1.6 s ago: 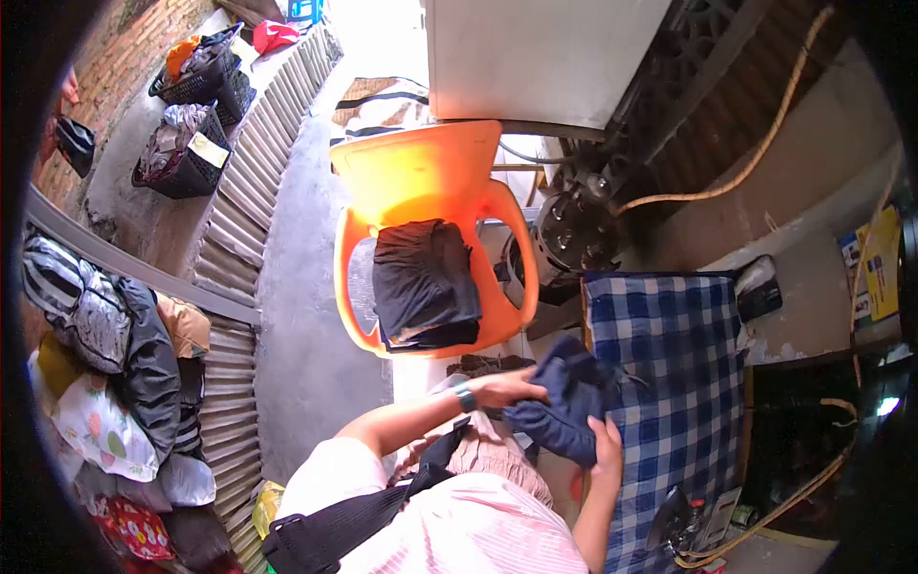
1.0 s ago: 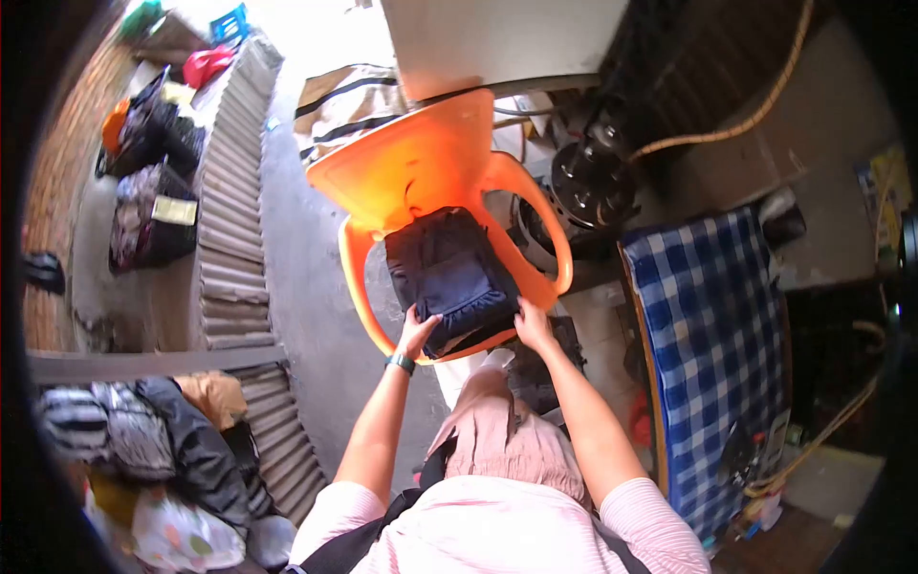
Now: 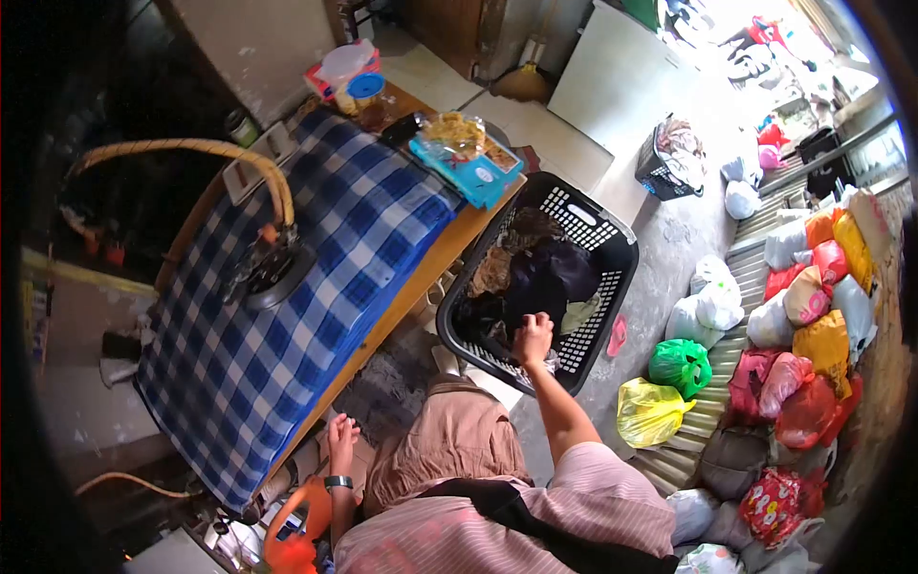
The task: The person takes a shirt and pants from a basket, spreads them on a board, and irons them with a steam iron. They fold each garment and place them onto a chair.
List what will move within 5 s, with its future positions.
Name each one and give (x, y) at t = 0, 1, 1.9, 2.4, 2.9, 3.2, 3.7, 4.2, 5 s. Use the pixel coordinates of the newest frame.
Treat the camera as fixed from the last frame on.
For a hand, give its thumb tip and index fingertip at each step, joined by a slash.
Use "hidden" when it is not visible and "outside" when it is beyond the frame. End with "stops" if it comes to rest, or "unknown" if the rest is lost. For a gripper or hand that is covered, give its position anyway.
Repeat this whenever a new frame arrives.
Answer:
navy T-shirt: (556, 273) (569, 270) (179, 379) (209, 373) (193, 378) (167, 396) (174, 368) (102, 332) (207, 369)
steam iron with hose: (273, 270) (273, 270) (243, 278) (224, 284) (211, 287) stops
left hand: (349, 419)/(347, 414) (435, 354)/(431, 330) (130, 441)/(132, 424) (251, 442)/(232, 429) (192, 459)/(185, 454) (167, 482)/(156, 476) (170, 398)/(155, 397) (70, 420)/(71, 409) (227, 474)/(227, 477)
right hand: (520, 326)/(524, 316) (541, 300)/(543, 298) (153, 279)/(164, 267) (239, 287)/(220, 266) (272, 330)/(274, 329) (218, 305)/(200, 290) (187, 417)/(186, 410) (68, 179)/(78, 169) (229, 263)/(217, 244)

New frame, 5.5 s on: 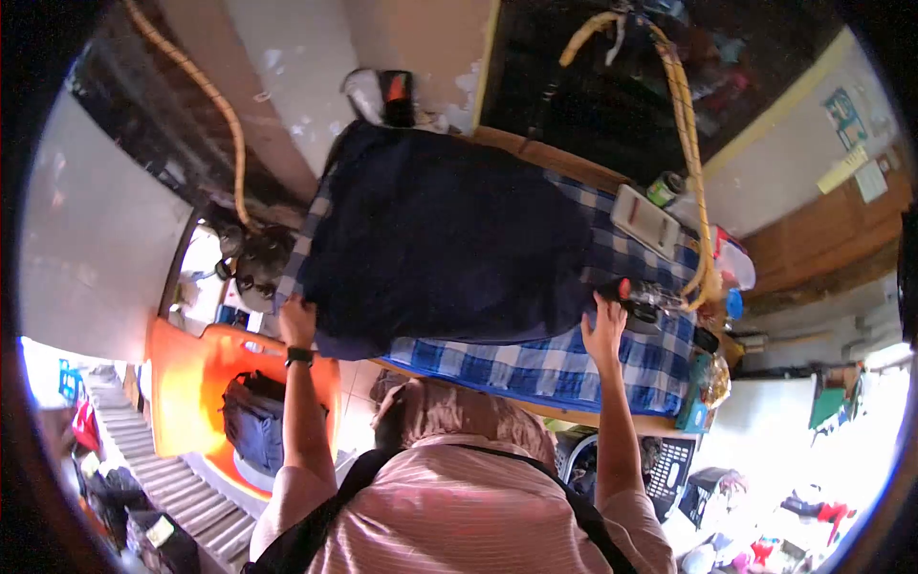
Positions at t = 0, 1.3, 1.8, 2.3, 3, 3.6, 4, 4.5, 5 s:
navy T-shirt: (445, 241) (450, 254) (475, 209) (524, 136) (464, 162) (471, 252) (469, 259) (461, 255) (461, 255)
left hand: (309, 301)/(303, 301) (307, 310)/(313, 312) (189, 182)/(200, 170) outside/(240, 8) (229, 117)/(232, 119) (307, 297)/(302, 306) (329, 300)/(316, 291) (514, 323)/(521, 303) (478, 362)/(493, 343)
right hand: (593, 309)/(601, 292) (598, 364)/(612, 366) (756, 293)/(744, 274) (858, 223)/(837, 202) (727, 289)/(730, 269) (601, 353)/(599, 369) (583, 363)/(593, 355) (648, 302)/(648, 273) (640, 289)/(645, 273)

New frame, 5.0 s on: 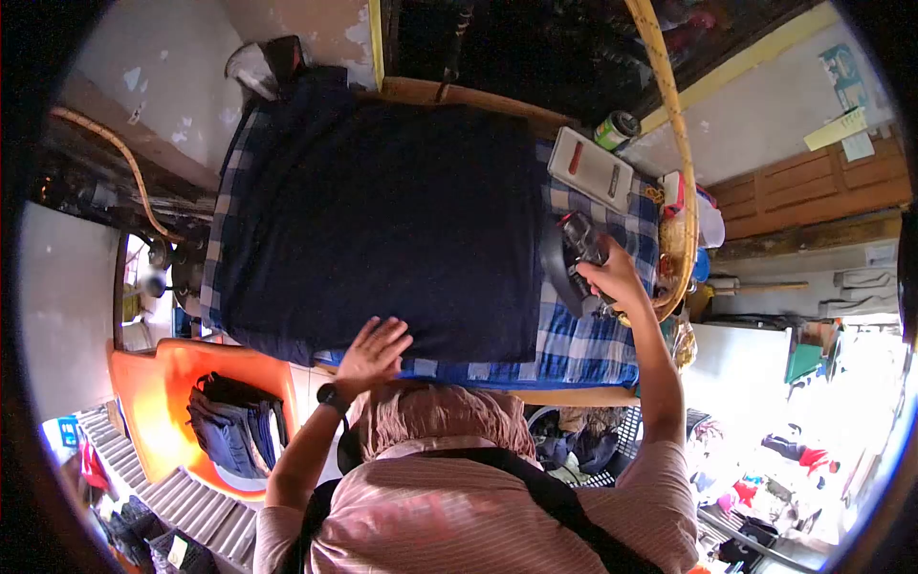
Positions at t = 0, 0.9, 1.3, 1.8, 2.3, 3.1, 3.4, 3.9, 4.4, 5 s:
navy T-shirt: (384, 230) (384, 230) (377, 217) (366, 223) (359, 214) (363, 228) (362, 218) (366, 226) (369, 229) (353, 267)
steam iron with hose: (574, 263) (470, 330) (372, 342) (361, 327) (258, 303) (267, 205) (278, 291) (537, 261) (598, 267) (598, 267)
left hand: (397, 355)/(409, 334) (301, 358)/(298, 330) (219, 284)/(211, 289) (216, 238)/(209, 240) (208, 224)/(211, 225) (225, 174)/(222, 178) (227, 177)/(224, 178) (209, 277)/(203, 277) (206, 291)/(209, 295) (212, 304)/(202, 300)
right hand: (580, 261)/(587, 239) (469, 341)/(465, 300) (362, 364)/(355, 323) (342, 342)/(347, 298) (234, 314)/(240, 283) (243, 207)/(261, 185) (259, 296)/(273, 261) (542, 245)/(550, 256) (521, 311)/(537, 314) (519, 366)/(533, 351)

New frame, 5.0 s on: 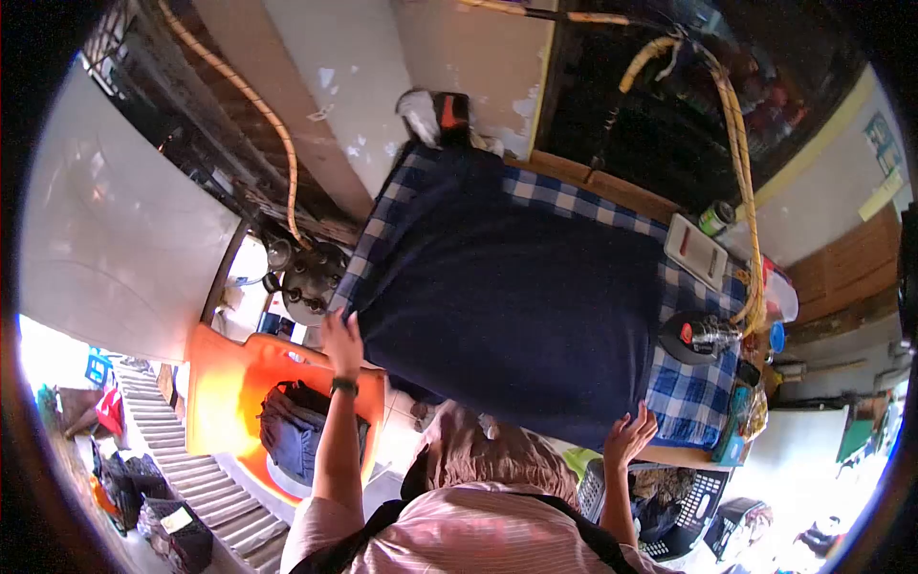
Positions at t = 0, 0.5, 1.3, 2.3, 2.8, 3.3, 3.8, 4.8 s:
navy T-shirt: (502, 309) (505, 296) (520, 296) stops
steam iron with hose: (696, 337) (696, 337) (696, 337) (696, 337) (696, 337) (696, 337) (696, 337) (643, 277)
left hand: (351, 312)/(340, 306) (383, 219)/(372, 226) (417, 162)/(414, 163) (501, 188)/(503, 177) (505, 338)/(509, 311) unknown
right hand: (630, 413)/(644, 400) (587, 361)/(594, 348) (661, 230)/(663, 241) (652, 224)/(661, 228) (656, 356)/(662, 366) (654, 379)/(666, 377) (698, 359)/(716, 336) (653, 255)/(661, 263)

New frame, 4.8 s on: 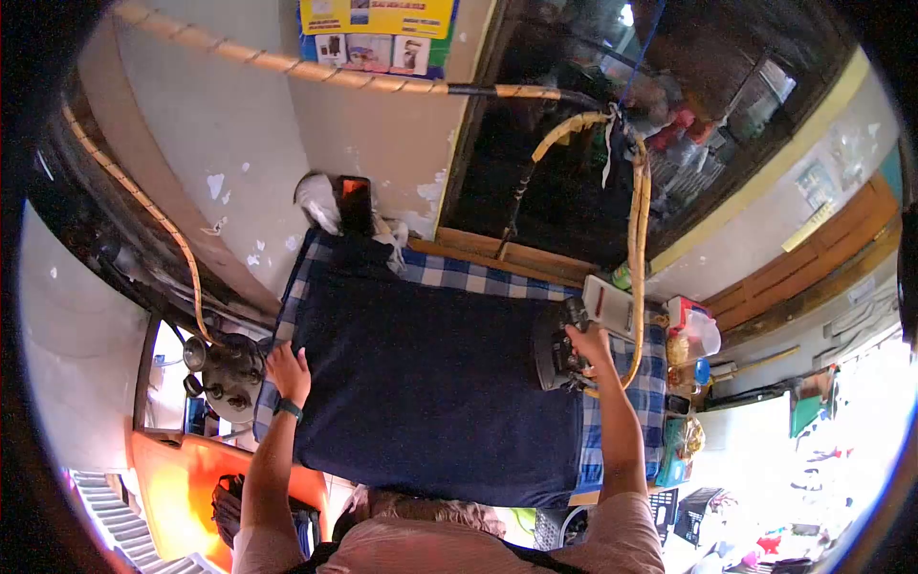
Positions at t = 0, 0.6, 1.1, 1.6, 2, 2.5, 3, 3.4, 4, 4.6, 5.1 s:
navy T-shirt: (438, 385) (405, 374) (373, 381) (384, 370) (407, 383) (428, 386) (414, 397) (411, 388) (431, 361) (431, 368) (422, 382)
steam iron with hose: (561, 346) (443, 324) (333, 308) (306, 420) (422, 397) (616, 399) (629, 387) stops
left hand: (296, 345)/(286, 339) (317, 265)/(312, 265) (287, 334)/(279, 333) (281, 352)/(275, 360) (277, 353)/(271, 360) (279, 445)/(275, 439) (328, 533)/(320, 532) (247, 419)/(250, 398) (285, 395)/(277, 396) (285, 404)/(270, 400) (293, 426)/(283, 409)
right hand: (570, 327)/(579, 332) (434, 304)/(452, 306) (318, 294)/(338, 288) (295, 426)/(308, 407) (416, 381)/(436, 375) (622, 381)/(629, 384) (567, 506)/(561, 499) (597, 440)/(593, 431) (579, 414)/(587, 410) (578, 426)/(573, 409) (571, 444)/(568, 424)

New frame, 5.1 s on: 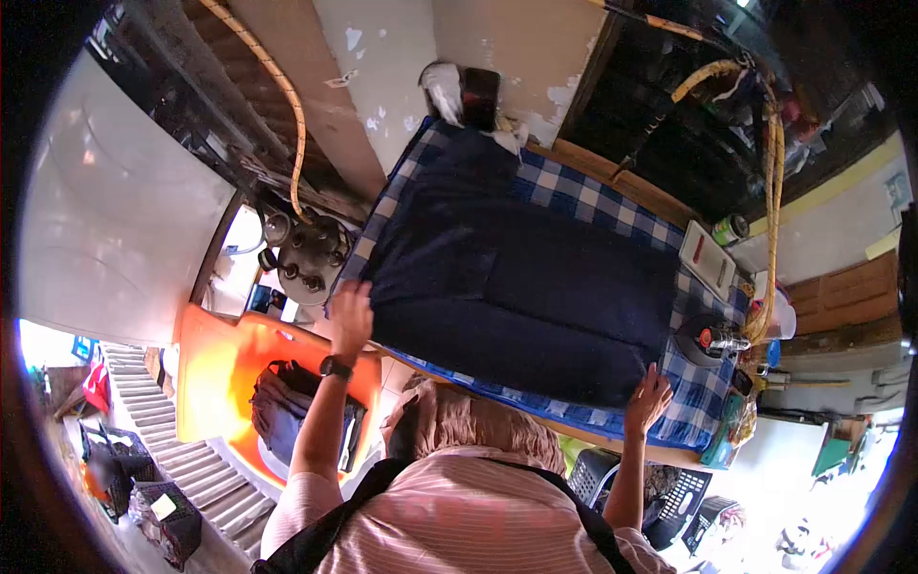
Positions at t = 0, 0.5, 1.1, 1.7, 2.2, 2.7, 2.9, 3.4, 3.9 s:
steam iron with hose: (710, 340) (710, 340) (710, 340) (710, 340) (710, 340) (704, 342) (707, 339) (499, 318) (403, 297)
left hand: (373, 301)/(368, 282) (421, 222)/(415, 217) (450, 279)/(457, 287) (396, 251)/(395, 261) (418, 276)/(406, 252) (453, 309)/(416, 291) (381, 333)/(354, 324) (398, 313)/(394, 303) (346, 316)/(344, 317)
right hand: (646, 383)/(650, 361) (494, 259)/(509, 262) (473, 248)/(496, 246) (470, 308)/(449, 288) (638, 378)/(659, 363) (710, 345)/(715, 316) (703, 332)/(712, 326) (481, 295)/(502, 292) (376, 293)/(406, 276)

